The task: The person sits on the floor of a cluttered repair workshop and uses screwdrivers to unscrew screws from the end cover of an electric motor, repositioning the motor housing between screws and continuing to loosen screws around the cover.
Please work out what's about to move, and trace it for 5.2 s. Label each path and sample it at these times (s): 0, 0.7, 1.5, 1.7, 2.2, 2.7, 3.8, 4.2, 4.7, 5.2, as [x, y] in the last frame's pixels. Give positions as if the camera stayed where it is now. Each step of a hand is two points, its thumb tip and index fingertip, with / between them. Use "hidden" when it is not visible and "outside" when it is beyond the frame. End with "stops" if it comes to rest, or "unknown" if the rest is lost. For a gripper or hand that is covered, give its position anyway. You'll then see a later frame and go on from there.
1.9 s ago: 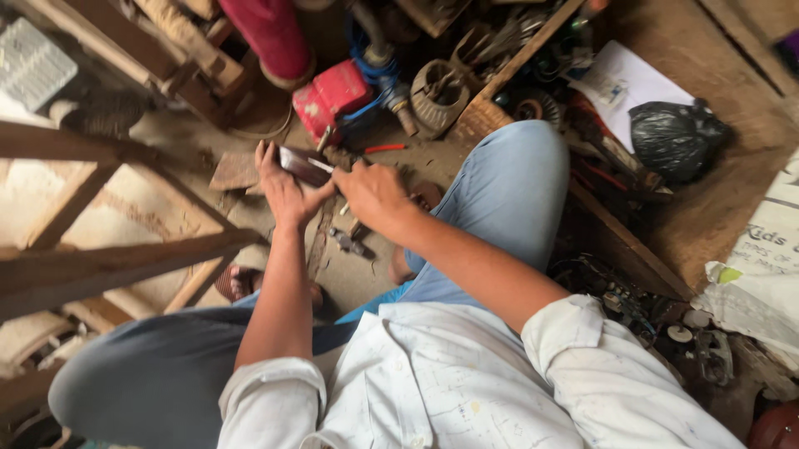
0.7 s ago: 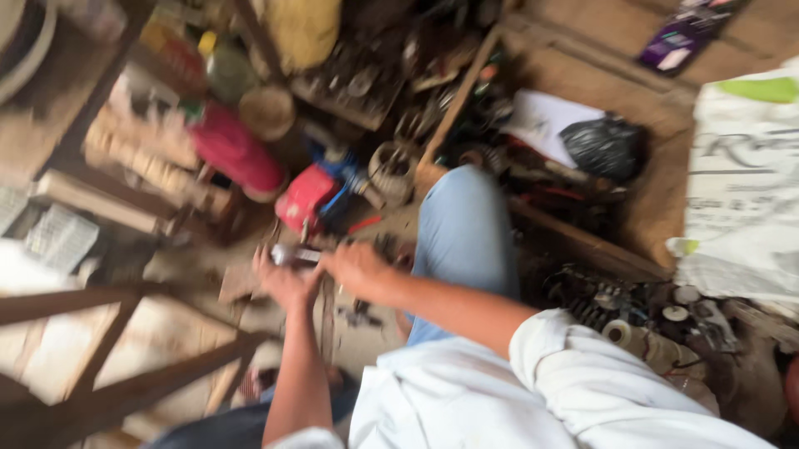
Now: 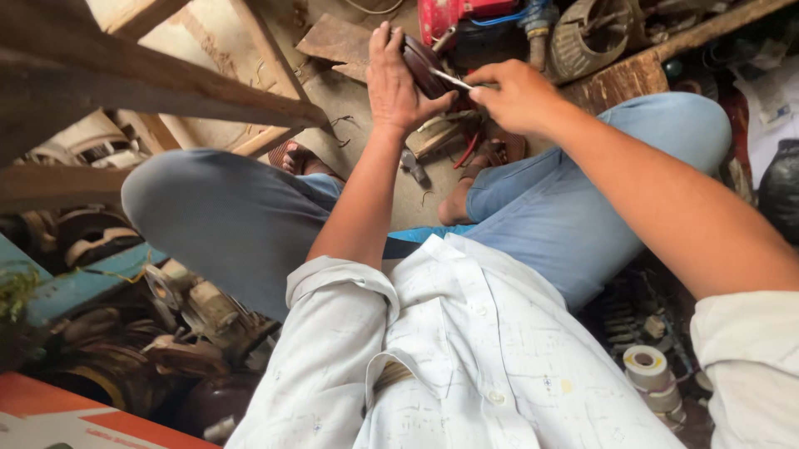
round maroon motor housing: [426, 69] [428, 52] [473, 30] [482, 25] [435, 47] [434, 46] [419, 54] [422, 49] [423, 67] [420, 64]
green-handled screwdriver: [467, 86] [464, 7] outside outside outside outside outside outside [480, 19] [475, 19]
green-handled screwdriver: hidden hidden [283, 185] [283, 185] [283, 185] hidden [355, 34] [391, 102] [376, 63] [365, 49]
left hand: [452, 91]/[396, 27] [467, 74]/[402, 10] [533, 8]/outside [581, 51]/outside [265, 171]/[252, 177] [282, 164]/[273, 158] [365, 14]/[376, 20] [370, 19]/[390, 29] [424, 36]/[374, 38] [398, 30]/[374, 40]
right hand: [474, 95]/[469, 80] [437, 24]/[445, 1] outside outside [472, 6]/[481, 0] [470, 18]/[480, 11] outside outside [461, 12]/[475, 17] [461, 26]/[474, 26]

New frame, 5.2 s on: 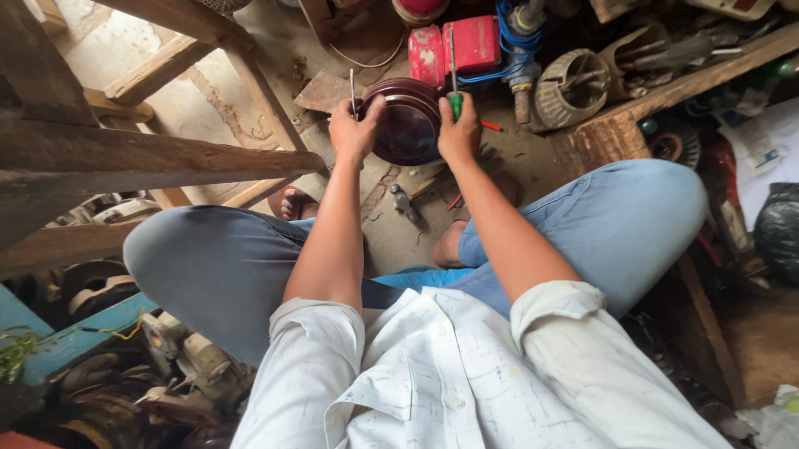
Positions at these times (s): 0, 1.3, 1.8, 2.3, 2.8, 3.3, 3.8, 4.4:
green-handled screwdriver: [454, 80] [505, 139] [486, 130] [477, 138] [492, 149] [491, 155] [486, 126] [480, 123]
green-handled screwdriver: [353, 106] [321, 73] [313, 74] [321, 92] [320, 75] [327, 76] [317, 77] [317, 80]
left hand: [383, 90]/[361, 97] [353, 85]/[342, 82] [349, 90]/[329, 89] [344, 91]/[330, 97] [364, 87]/[350, 86] [362, 85]/[348, 83] [328, 83]/[339, 88] [338, 85]/[337, 90]
right hand: [441, 87]/[454, 85] [507, 148]/[517, 131] [489, 140]/[497, 124] [480, 149]/[489, 137] [496, 157]/[499, 147] [490, 161]/[498, 151] [489, 132]/[495, 129] [497, 137]/[489, 123]

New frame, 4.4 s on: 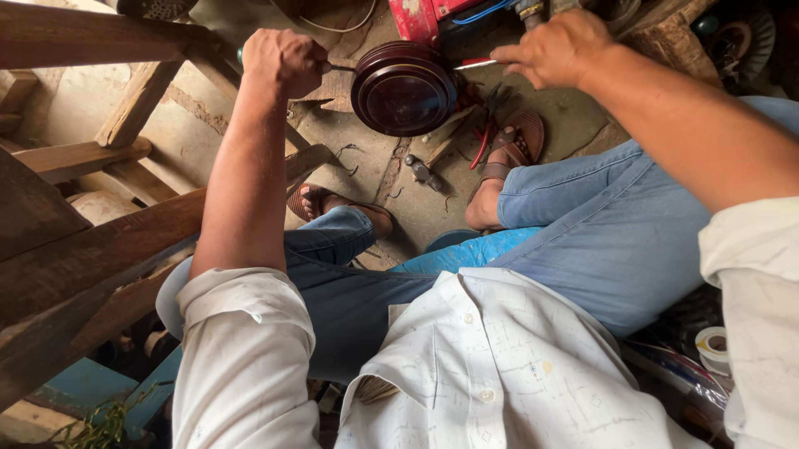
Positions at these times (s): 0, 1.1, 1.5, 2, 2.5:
green-handled screwdriver: [488, 62] [493, 55] [490, 39] [491, 37] [482, 46]
green-handled screwdriver: [297, 62] [299, 55] [303, 74] [307, 91] [310, 100]
left hand: [320, 62]/[321, 68] [323, 57]/[323, 61] [324, 75]/[326, 73] [333, 87]/[331, 89] [332, 87]/[325, 96]
right hand: [511, 74]/[499, 59] [486, 64]/[479, 44] [484, 48]/[479, 28] [497, 39]/[511, 37] [496, 51]/[512, 50]

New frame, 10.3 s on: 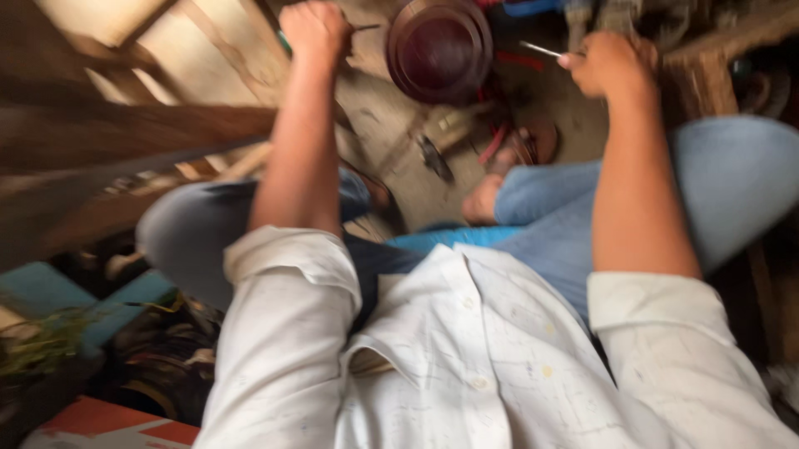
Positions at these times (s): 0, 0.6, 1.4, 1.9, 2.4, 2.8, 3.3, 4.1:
round maroon motor housing: [438, 50] [442, 45] [456, 44] [449, 46] [439, 50] [405, 72] [405, 78] [436, 74]
green-handled screwdriver: [556, 54] [490, 5] [494, 19] [490, 6] [502, 31] [469, 79] [478, 72] [491, 61]
green-handled screwdriver: hidden [335, 146] [333, 123] [317, 122] [375, 37] [387, 111] [360, 101] [372, 78]
right hand: [548, 55]/[572, 48] [459, 3]/[486, 6] [481, 37]/[500, 44] [468, 16]/[489, 18] [468, 25]/[477, 24] [433, 90]/[454, 37] [453, 105]/[444, 79] [476, 86]/[490, 35]

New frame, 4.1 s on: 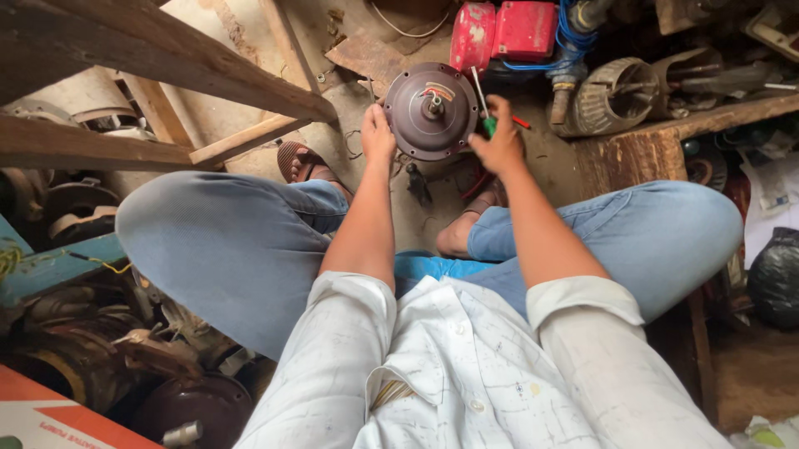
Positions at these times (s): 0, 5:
right hand: [467, 125]/[485, 83] [456, 73]/[468, 79]

